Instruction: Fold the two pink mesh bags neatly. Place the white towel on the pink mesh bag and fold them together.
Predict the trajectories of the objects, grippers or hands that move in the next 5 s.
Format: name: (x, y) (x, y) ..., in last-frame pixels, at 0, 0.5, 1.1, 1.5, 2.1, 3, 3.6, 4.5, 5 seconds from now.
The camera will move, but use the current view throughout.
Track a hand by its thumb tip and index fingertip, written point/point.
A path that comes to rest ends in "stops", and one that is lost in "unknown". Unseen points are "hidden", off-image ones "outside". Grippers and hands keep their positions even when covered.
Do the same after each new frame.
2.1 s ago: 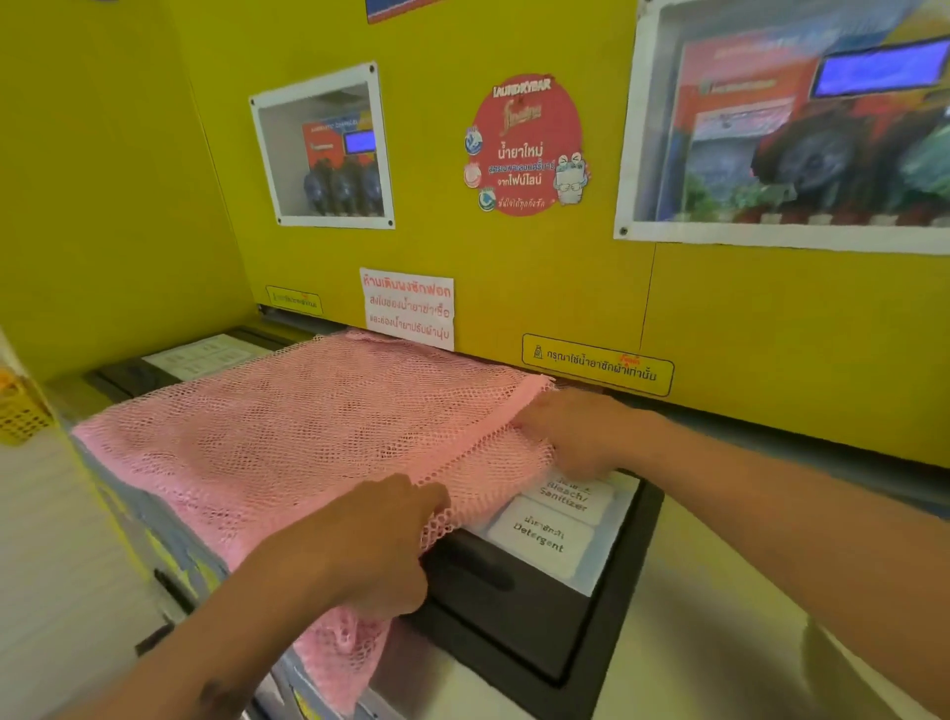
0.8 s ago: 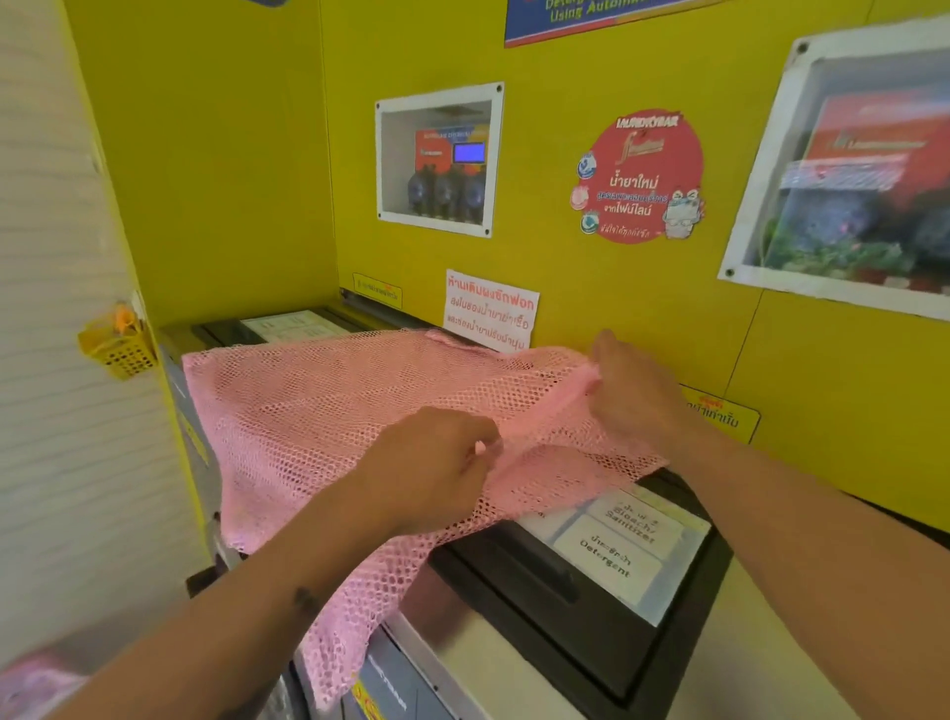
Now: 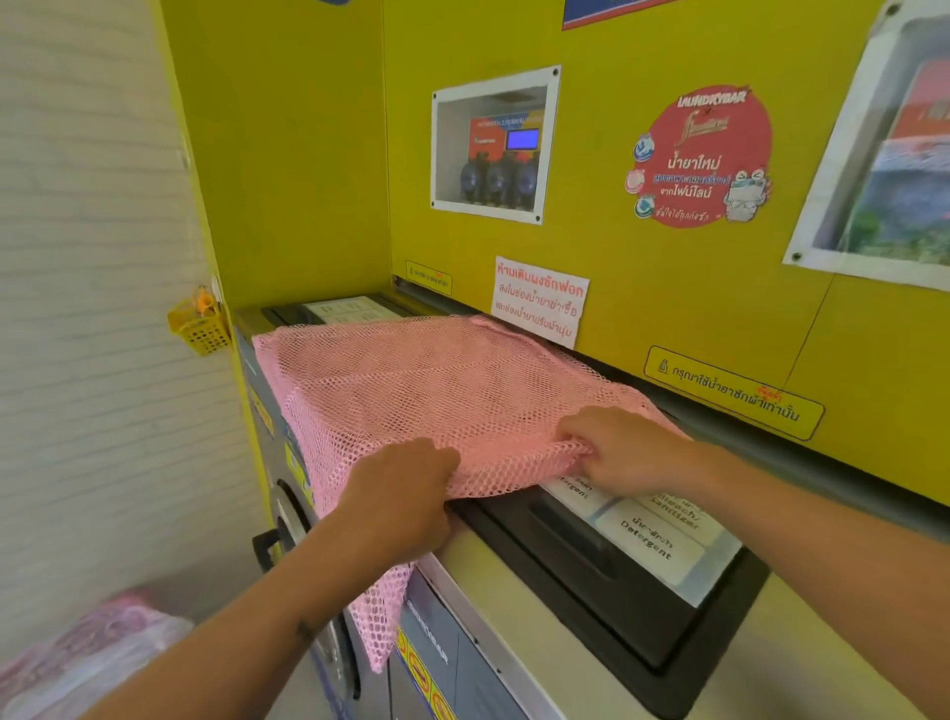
pink mesh bags: (438, 408) (446, 407) (380, 360) (327, 301) (307, 310) (567, 361) stops
white towel: hidden hidden hidden hidden hidden (751, 475) (751, 475) outside outside
left hand: (429, 496)/(444, 472) (453, 481)/(442, 467) (336, 395)/(349, 365) (312, 311)/(318, 313) (350, 306)/(361, 287) (492, 301)/(505, 302) outside (808, 491)/(846, 528) (841, 493)/(834, 436)
right hand: (565, 472)/(559, 457) (576, 476)/(564, 467) (567, 363)/(548, 362) (503, 302)/(506, 302) (429, 317)/(436, 304) (567, 329)/(578, 296) outside outside/(944, 542) outside/(912, 462)

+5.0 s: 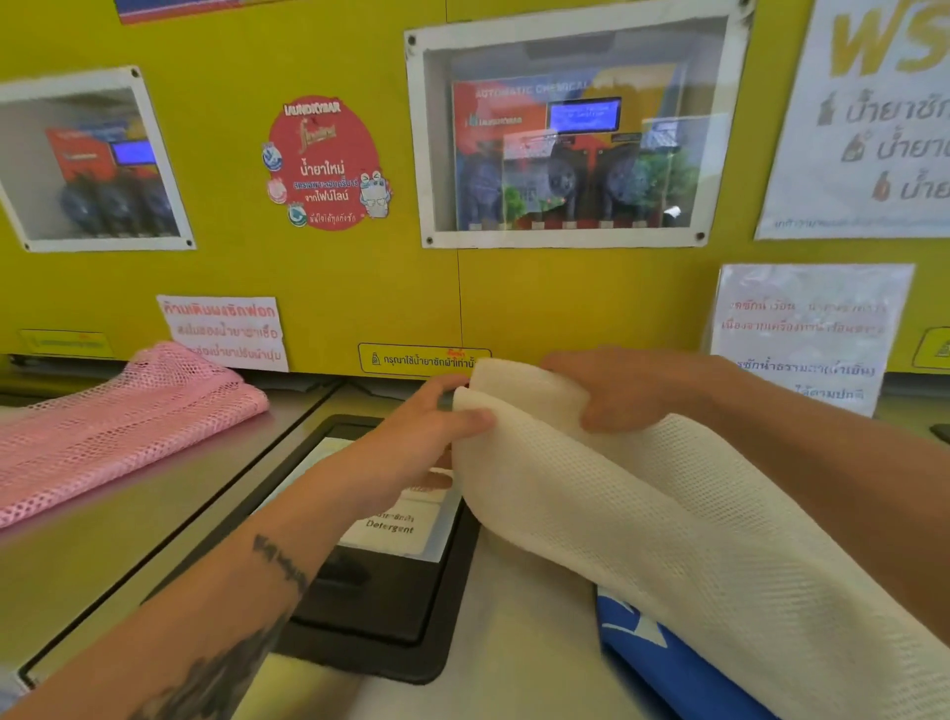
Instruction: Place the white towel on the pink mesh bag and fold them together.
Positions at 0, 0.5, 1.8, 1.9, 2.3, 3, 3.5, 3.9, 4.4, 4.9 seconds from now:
pink mesh bags: (119, 423) (119, 423) (119, 423) (119, 423) (119, 423) outside outside outside outside outside
white towel: (683, 534) (344, 429) outside outside outside outside (56, 486) outside (64, 517) (149, 521)
left hand: (492, 418)/(481, 376) (152, 345)/(187, 314) outside outside outside outside outside outside outside (8, 446)/(10, 417)
right hand: (577, 412)/(532, 373) (332, 285)/(297, 234) (58, 453)/(39, 438) (24, 463)/(2, 443) outside outside outside (69, 582)/(83, 578) (73, 400)/(58, 364) (56, 419)/(62, 402)

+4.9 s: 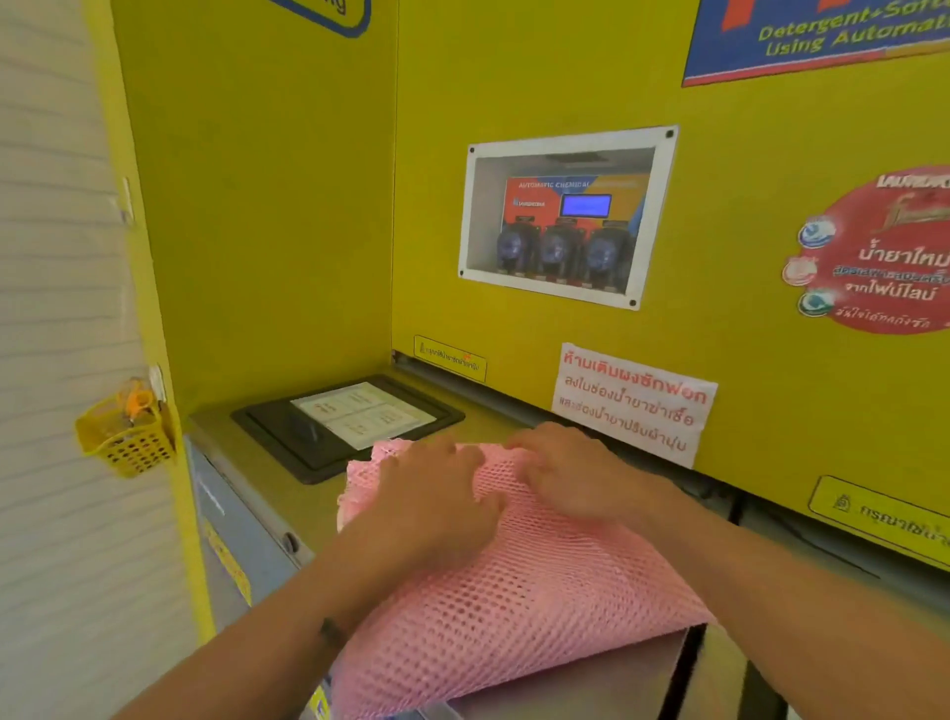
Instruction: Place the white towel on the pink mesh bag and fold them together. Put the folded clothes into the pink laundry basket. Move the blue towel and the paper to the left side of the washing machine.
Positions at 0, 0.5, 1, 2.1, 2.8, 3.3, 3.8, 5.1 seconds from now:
pink mesh bags: (520, 586) (484, 586) (454, 636) outside outside outside outside hidden
white towel: (632, 651) (638, 654) (566, 704) outside hidden hidden hidden hidden
left hand: (502, 489)/(485, 449) (419, 478)/(429, 437) (398, 594)/(361, 529) outside outside outside outside unknown
right hand: (515, 462)/(505, 438) (522, 496)/(528, 473) (492, 572)/(483, 488) outside outside outside outside unknown

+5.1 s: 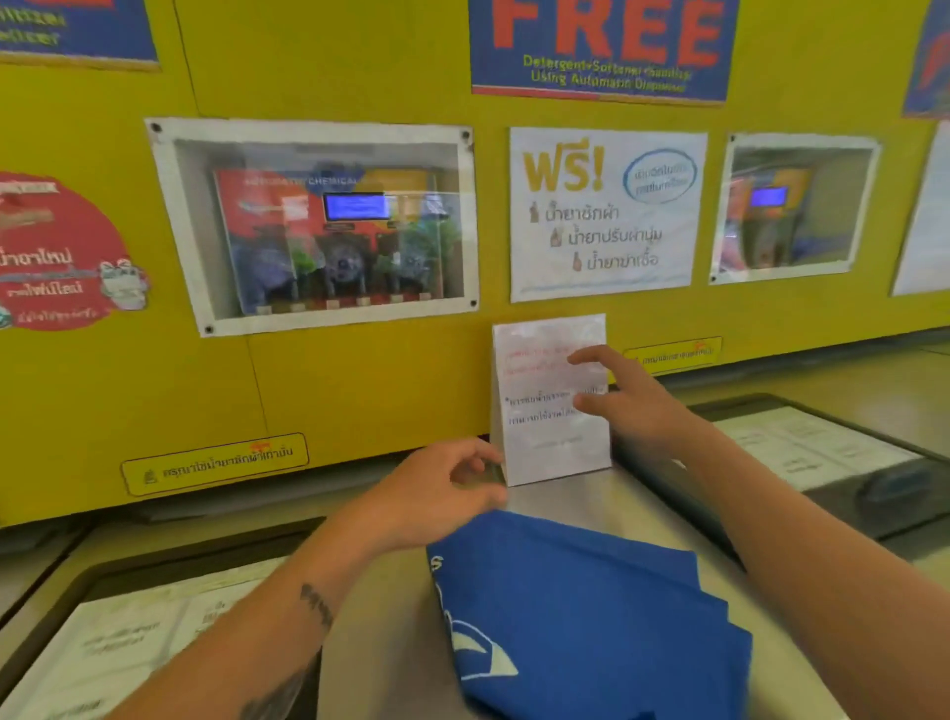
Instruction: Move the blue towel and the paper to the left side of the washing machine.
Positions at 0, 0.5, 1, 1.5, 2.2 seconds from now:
blue towel: (586, 624) (494, 528) (315, 474) outside outside
white paper sign in plastic: (551, 398) (543, 404) (434, 370) outside outside
left hand: (518, 508)/(516, 467) (422, 528)/(440, 519) (198, 491)/(251, 470) outside outside
right hand: (572, 404)/(562, 370) (586, 409)/(564, 396) (464, 372)/(447, 340) outside outside

